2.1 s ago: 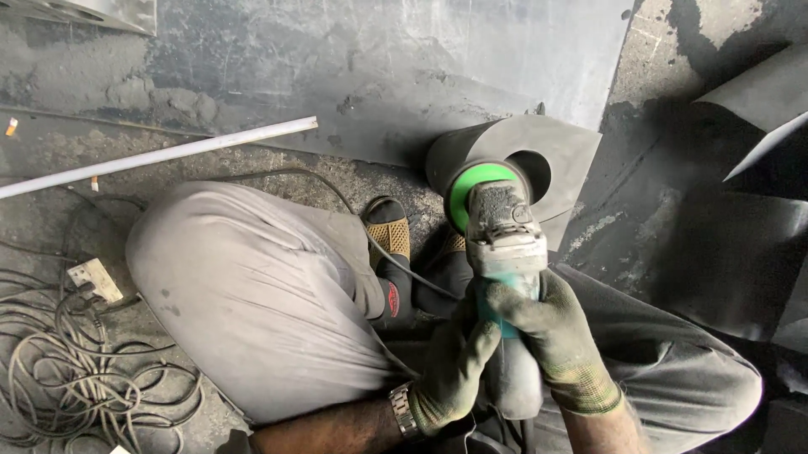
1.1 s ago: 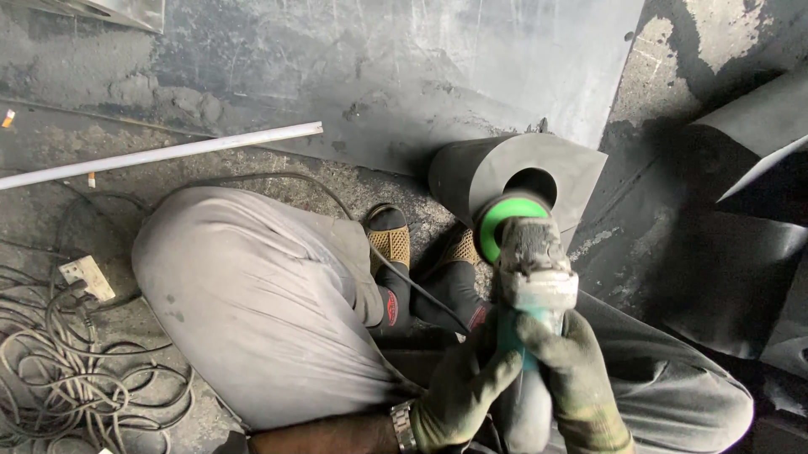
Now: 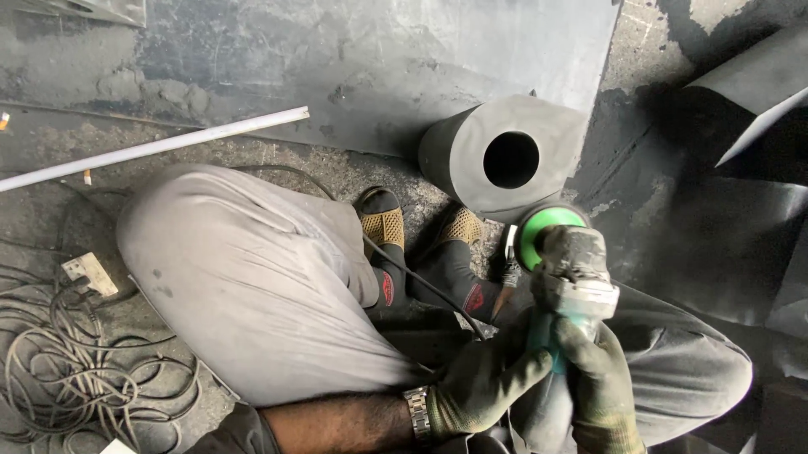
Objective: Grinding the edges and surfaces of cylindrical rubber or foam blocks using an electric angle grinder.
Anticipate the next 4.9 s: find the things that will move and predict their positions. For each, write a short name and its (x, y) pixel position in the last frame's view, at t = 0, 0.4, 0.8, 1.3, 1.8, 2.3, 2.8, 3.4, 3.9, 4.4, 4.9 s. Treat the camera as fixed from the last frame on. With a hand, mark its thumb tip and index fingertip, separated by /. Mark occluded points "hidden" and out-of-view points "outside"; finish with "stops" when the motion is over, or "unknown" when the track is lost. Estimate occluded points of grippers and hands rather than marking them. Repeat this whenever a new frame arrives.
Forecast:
angle grinder with green disc: (566, 315) (551, 301) (536, 320) (549, 316) (565, 298) (604, 347) (560, 349) (555, 347) (538, 332) (533, 330) (551, 333)
left hand: (530, 372)/(541, 347) (531, 356)/(533, 330) (504, 372)/(508, 355) (538, 354)/(544, 341) (536, 356)/(535, 341) (544, 385)/(529, 356) (541, 109)/(522, 88) (538, 111)/(527, 103) (535, 112)/(524, 104) stops
right hand: (558, 327)/(545, 307) (550, 321)/(538, 300) (540, 338)/(531, 315) (542, 331)/(528, 310) (561, 316)/(542, 298) (603, 378)/(588, 343) (556, 363)/(547, 343) (541, 364)/(529, 349) (530, 351)/(520, 335) (525, 351)/(517, 334) (539, 352)/(533, 329)

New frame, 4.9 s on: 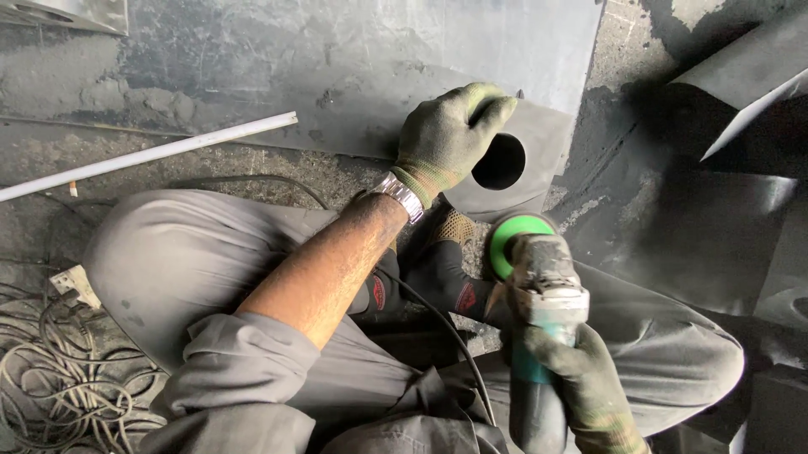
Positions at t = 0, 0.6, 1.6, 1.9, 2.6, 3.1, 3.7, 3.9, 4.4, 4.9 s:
angle grinder with green disc: (545, 322) (562, 322) (558, 315) (548, 307) (554, 310) (531, 318) (551, 326) (505, 320) (487, 317) (487, 321)
grey rounded block with hole: (496, 160) (497, 159) (496, 160) (496, 160) (493, 162) (490, 161) (488, 160) (488, 159) (481, 160) (479, 162)
right hand: (534, 341)/(528, 320) (549, 334)/(541, 318) (550, 329)/(541, 311) (538, 324)/(530, 304) (545, 325)/(536, 305) (527, 328)/(519, 310) (544, 338)/(536, 321) (493, 335)/(485, 323) (478, 334)/(473, 312) (480, 338)/(474, 323)

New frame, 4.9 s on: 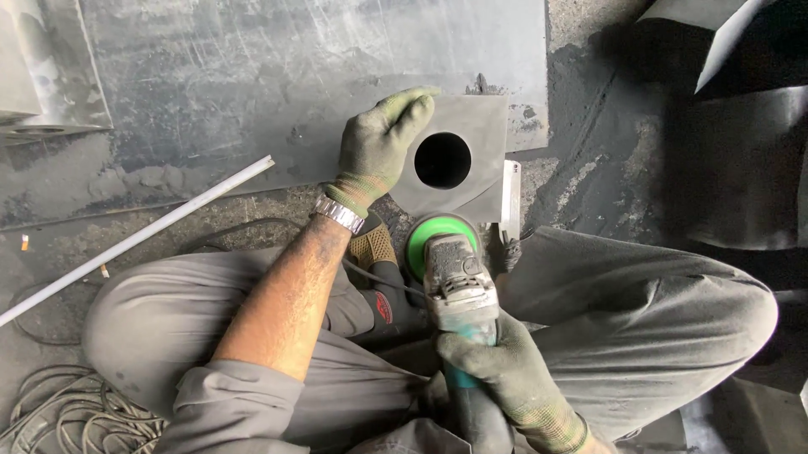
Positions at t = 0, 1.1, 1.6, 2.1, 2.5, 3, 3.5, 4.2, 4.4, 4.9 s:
angle grinder with green disc: (465, 320) (515, 303) (513, 299) (534, 291) (500, 313) (524, 299) (533, 231) (606, 341) (637, 343) (615, 348)
grey rounded block with hole: (443, 160) (440, 160) (439, 161) (441, 160) (440, 159) (440, 159) (439, 155) (444, 169) (444, 192) (461, 138)
left hand: (424, 103)/(427, 93) (421, 101)/(423, 91) (421, 102)/(423, 91) (425, 100)/(426, 90) (423, 101)/(425, 90) (424, 99)/(425, 90) (424, 97)/(425, 87) (519, 215)/(525, 156) (519, 315)/(518, 281) (503, 175)/(485, 65)
right hand: (455, 338)/(454, 323) (491, 322)/(485, 308) (491, 321)/(487, 306) (520, 309)/(510, 296) (486, 331)/(478, 311) (513, 309)/(503, 295) (522, 242)/(510, 233) (612, 360)/(587, 326) (645, 358)/(613, 323) (624, 360)/(592, 337)

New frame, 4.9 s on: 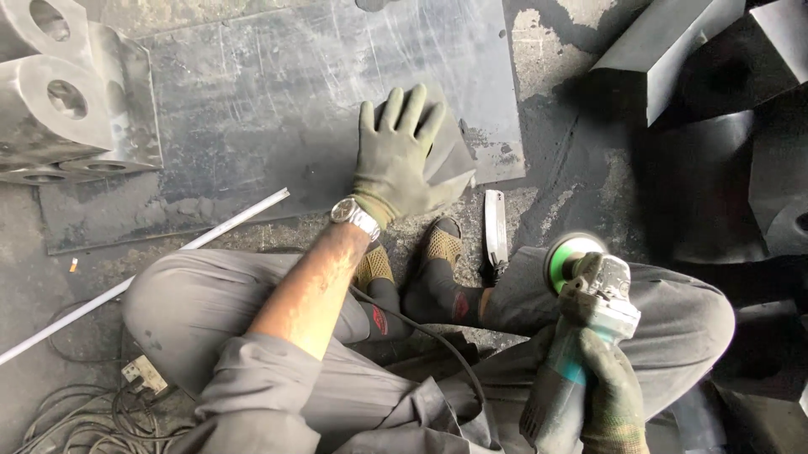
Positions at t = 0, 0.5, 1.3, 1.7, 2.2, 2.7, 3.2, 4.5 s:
angle grinder with green disc: (583, 333) (567, 331) (564, 324) (564, 325) (562, 325) (548, 324) (549, 318) (550, 310)
grey rounded block with hole: (424, 158) (421, 147) (423, 142) (422, 137) (410, 143) (410, 143) (410, 143) (360, 127)
left hand: (458, 181)/(435, 104) (454, 194)/(474, 131) (495, 119)/(447, 65) (471, 139)/(448, 84) (444, 209)/(460, 162) (388, 231)/(387, 167) (479, 231)/(491, 167) (308, 107)/(301, 129)
right hand: (591, 340)/(564, 328) (573, 339)/(551, 326) (571, 333)/(543, 323) (571, 338)/(543, 327) (567, 335)/(540, 325) (552, 333)/(528, 320) (554, 328)/(531, 318) (557, 321)/(535, 310)

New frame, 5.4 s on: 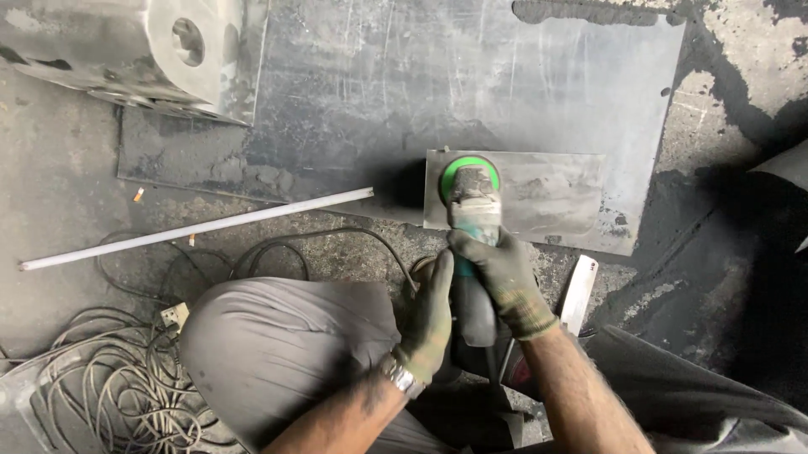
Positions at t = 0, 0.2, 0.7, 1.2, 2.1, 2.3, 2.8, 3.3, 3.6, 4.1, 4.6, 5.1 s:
angle grinder with green disc: (473, 240) (427, 231) (408, 215) (416, 215) (550, 236) (500, 217) (520, 222) (682, 253) (688, 335) (693, 389) (687, 418) outside
grey rounded block with hole: (515, 198) (515, 198) (515, 198) (515, 198) (509, 199) (505, 195) (502, 200) (499, 201) (508, 205) (531, 203) (526, 213) (514, 214)
left hand: (441, 250)/(448, 258) (423, 262)/(418, 255) (404, 247)/(396, 237) (415, 246)/(403, 240) (440, 203)/(427, 197) (431, 203)/(431, 204) (433, 210)/(423, 211) (429, 197)/(429, 202) (455, 195)/(445, 191) (565, 245)/(538, 214) (514, 269)/(526, 231) (475, 252)/(516, 216)
right hand: (458, 237)/(460, 230) (413, 230)/(421, 215) (388, 213)/(400, 207) (400, 211)/(409, 210) (540, 229)/(538, 227) (487, 210)/(485, 211) (509, 210)/(504, 214) (689, 237)/(660, 238) (704, 325)/(670, 312) (716, 389)/(667, 360) (722, 432)/(663, 375) outside/(676, 419)

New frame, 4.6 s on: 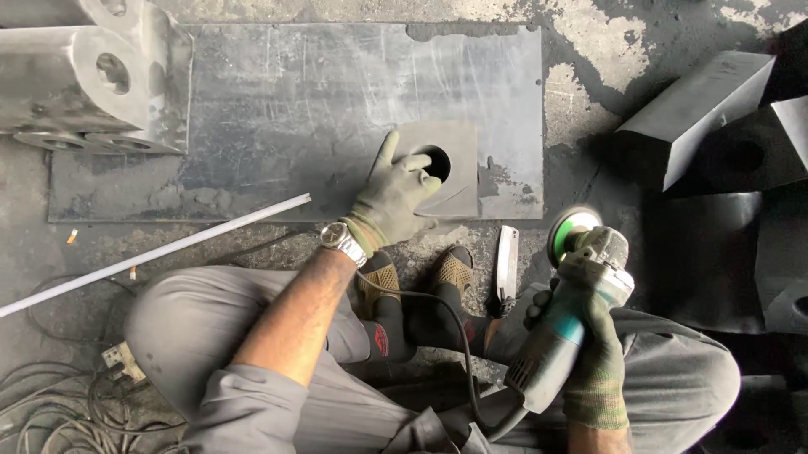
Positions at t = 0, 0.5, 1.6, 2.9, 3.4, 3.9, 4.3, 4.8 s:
angle grinder with green disc: (576, 303) (584, 305) (511, 295) (481, 301) (488, 296) (500, 302) (517, 299) (521, 308)
left hand: (433, 220)/(436, 188) (402, 217)/(429, 181) (419, 133)/(426, 122) (414, 133)/(421, 121) stops
right hand: (595, 301)/(557, 279) (594, 324)/(559, 295) (518, 308)/(499, 302) (493, 319)/(487, 301) (502, 319)/(497, 300) (511, 319)/(506, 303) (530, 317)/(522, 300) (528, 313)/(517, 301)

